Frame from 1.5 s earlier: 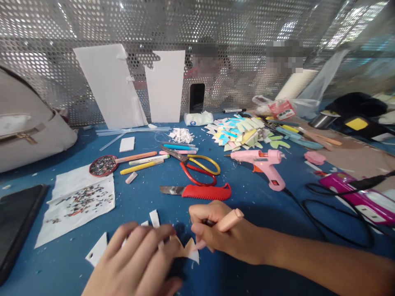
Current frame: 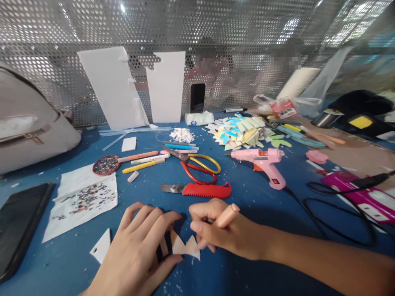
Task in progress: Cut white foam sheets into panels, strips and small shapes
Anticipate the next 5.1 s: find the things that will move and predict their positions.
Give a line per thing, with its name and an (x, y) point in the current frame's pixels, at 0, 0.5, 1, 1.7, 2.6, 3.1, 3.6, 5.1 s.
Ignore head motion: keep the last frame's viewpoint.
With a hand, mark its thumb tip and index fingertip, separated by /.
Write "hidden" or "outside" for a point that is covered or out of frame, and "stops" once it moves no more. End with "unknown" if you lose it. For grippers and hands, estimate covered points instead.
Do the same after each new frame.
peach marker pen: (218, 226) (218, 229) (217, 229) (215, 225) (217, 224) (217, 218) stops
right hand: (186, 229)/(210, 239) (185, 235)/(209, 241) (185, 238)/(205, 243) (184, 225)/(207, 237) (185, 218)/(209, 239) (186, 213)/(209, 237) (187, 211)/(205, 232) (188, 208)/(207, 237)

